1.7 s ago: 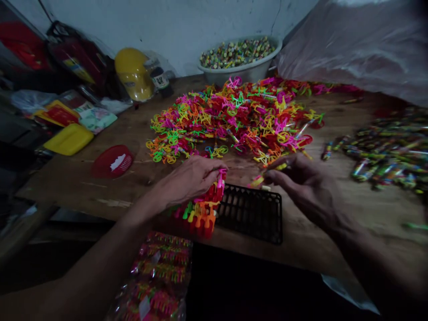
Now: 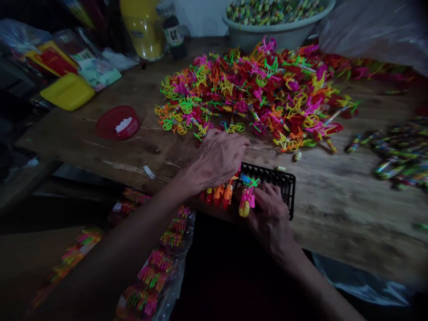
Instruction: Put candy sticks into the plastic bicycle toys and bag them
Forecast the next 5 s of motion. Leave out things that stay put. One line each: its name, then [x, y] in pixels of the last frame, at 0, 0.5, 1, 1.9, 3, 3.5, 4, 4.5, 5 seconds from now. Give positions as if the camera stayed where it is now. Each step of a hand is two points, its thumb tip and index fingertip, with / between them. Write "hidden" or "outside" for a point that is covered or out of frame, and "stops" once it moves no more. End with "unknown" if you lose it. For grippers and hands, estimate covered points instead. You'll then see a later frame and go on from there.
yellow toy bicycle with pink rider and blue wheel: [247, 196] [241, 182] [239, 186] [234, 195] stops
red toy bicycle with orange rider: hidden hidden hidden [288, 131] [263, 152] [276, 148] [286, 165] [254, 155] [261, 157]
left hand: [244, 149]/[248, 149] [255, 181]/[253, 147] [243, 175]/[253, 144] [250, 149]/[251, 146] [250, 152]/[249, 150] [250, 151]/[251, 141] [248, 145]/[248, 136] [245, 147]/[244, 152] [245, 146]/[245, 151]
right hand: [246, 198]/[245, 209] [242, 197]/[238, 203] [245, 195]/[242, 197] [288, 140]/[285, 144] [290, 154]/[283, 153] [292, 160]/[288, 160] [278, 170]/[278, 174] [252, 164]/[246, 163] [254, 164]/[251, 169]

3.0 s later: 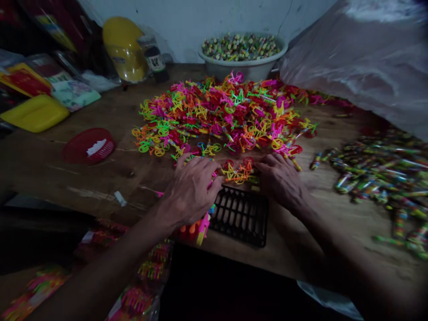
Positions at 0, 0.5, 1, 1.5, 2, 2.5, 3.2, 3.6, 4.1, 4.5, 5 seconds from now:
red toy bicycle with orange rider: [241, 172] [250, 170] [257, 189] [229, 177] [235, 180] [228, 183] [229, 171] hidden hidden hidden hidden
red toy bicycle with yellow rider and orange handlebar: hidden hidden hidden hidden hidden hidden hidden [235, 170] [251, 175] [233, 183] [227, 224]
left hand: [222, 177]/[223, 174] [222, 176]/[224, 165] [219, 171]/[222, 160] [217, 173]/[219, 176] [217, 172]/[220, 175] [217, 172]/[220, 174] [226, 176]/[224, 179] [231, 174]/[230, 172] [226, 173]/[225, 179] [225, 175]/[224, 182] [224, 175]/[221, 184]
right hand: [265, 174]/[259, 173] [264, 182]/[262, 181] [250, 195]/[250, 198] [228, 187]/[222, 186] [228, 188]/[226, 192] [227, 191]/[226, 197] [225, 192]/[221, 194] [250, 168]/[245, 167] [254, 185]/[256, 185] [235, 190]/[230, 194] [229, 228]/[227, 239]

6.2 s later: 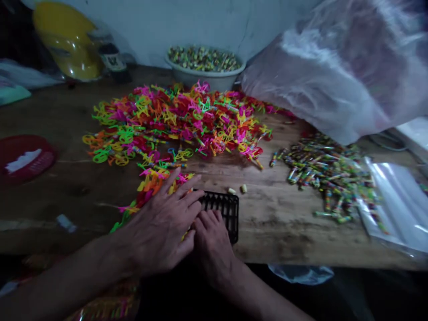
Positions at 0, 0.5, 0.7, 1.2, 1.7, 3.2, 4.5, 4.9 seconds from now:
red toy bicycle with pink rider and green handlebar: [250, 152] [252, 151] [252, 148] [257, 192] [242, 195] [197, 200] stops
red toy bicycle with pink rider and yellow handlebar: hidden hidden hidden hidden [267, 161] [267, 161] [260, 150] [248, 186]
left hand: [197, 232]/[204, 216] [193, 229]/[219, 204] [197, 230]/[216, 203] [199, 236]/[219, 202] [199, 179]/[195, 181] [208, 186]/[208, 175] [204, 172]/[212, 162] [204, 175]/[208, 164]
right hand: [190, 235]/[186, 231] [258, 162]/[257, 164] [261, 154]/[258, 164] [269, 201]/[265, 200] [234, 204]/[237, 199] [203, 199]/[198, 202] [279, 166]/[277, 158] [267, 197]/[262, 190]

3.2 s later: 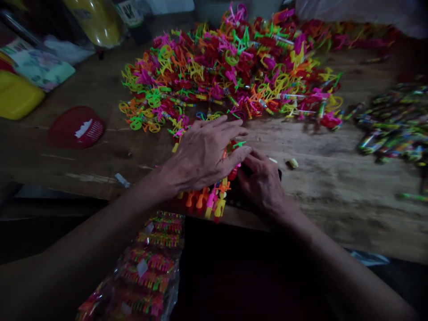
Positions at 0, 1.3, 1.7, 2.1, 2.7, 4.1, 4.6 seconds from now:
red toy bicycle with pink rider and yellow handlebar: [330, 119] [328, 98] [297, 152] [291, 153] [286, 158] [236, 201] [233, 201]
left hand: [248, 147]/[246, 136] [247, 126]/[254, 116] [249, 128]/[253, 116] [245, 142]/[249, 125] [239, 147]/[241, 143] [253, 208]/[247, 195] [237, 191]/[239, 186]
right hand: [239, 164]/[233, 168] [361, 120]/[358, 110] [325, 166]/[318, 158] [309, 166]/[303, 168] [303, 168]/[297, 172] [236, 206]/[233, 205] [232, 201]/[228, 197]

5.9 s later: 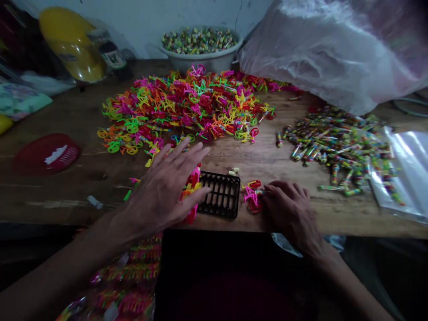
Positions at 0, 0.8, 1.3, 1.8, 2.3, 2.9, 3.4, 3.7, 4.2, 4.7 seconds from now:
red toy bicycle with pink rider and red wheels: [253, 195] [209, 169] [206, 171] [200, 179] [201, 182] [201, 182] [201, 182] [201, 182] [201, 182] hidden
green toy bicycle with yellow rider: hidden hidden hidden hidden [242, 128] [230, 144] [234, 161] [212, 168] [210, 204] [199, 218]
left hand: [207, 188]/[211, 150] [196, 164]/[200, 165] [197, 161]/[196, 169] [207, 160]/[203, 164] [205, 160]/[205, 164] [204, 160]/[204, 164] [206, 159]/[199, 168] [202, 159]/[198, 169] [202, 160]/[197, 170] [213, 190]/[215, 165]
right hand: [266, 198]/[262, 189] [209, 176]/[204, 177] [209, 177]/[206, 182] [207, 179]/[205, 181] [255, 131]/[249, 131] [245, 146]/[244, 149] [234, 173]/[232, 172] [216, 179]/[208, 173] [213, 209]/[208, 213] [209, 209]/[203, 210]

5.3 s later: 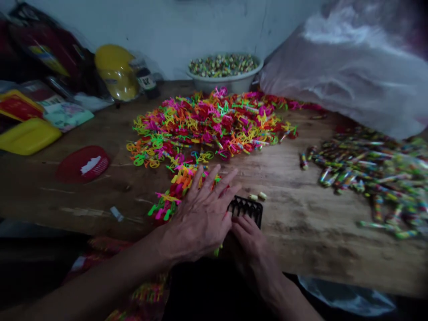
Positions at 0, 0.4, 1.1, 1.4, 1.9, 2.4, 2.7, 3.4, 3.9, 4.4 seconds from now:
red toy bicycle with yellow rider and pink wheel: hidden hidden hidden [263, 181] [272, 176] [259, 205] [252, 205] [254, 199] [239, 191] [236, 189]
red toy bicycle with pink rider and green wheel: hidden hidden hidden [281, 173] [273, 169] stops
left hand: [232, 215]/[242, 187] [238, 216]/[240, 180] [232, 210]/[239, 173] [236, 211]/[239, 173] [244, 214]/[239, 174] [232, 202]/[236, 173] [231, 202]/[236, 174] [229, 199]/[237, 175] [228, 199]/[238, 176] [242, 193]/[243, 176]
right hand: [234, 235]/[224, 231] [236, 155]/[231, 157] [257, 154]/[254, 155] [280, 190]/[276, 190] [274, 182]/[271, 192] [257, 226]/[252, 216] [256, 228]/[255, 221] [247, 205]/[244, 209] [238, 200]/[233, 201] [233, 201]/[225, 200]

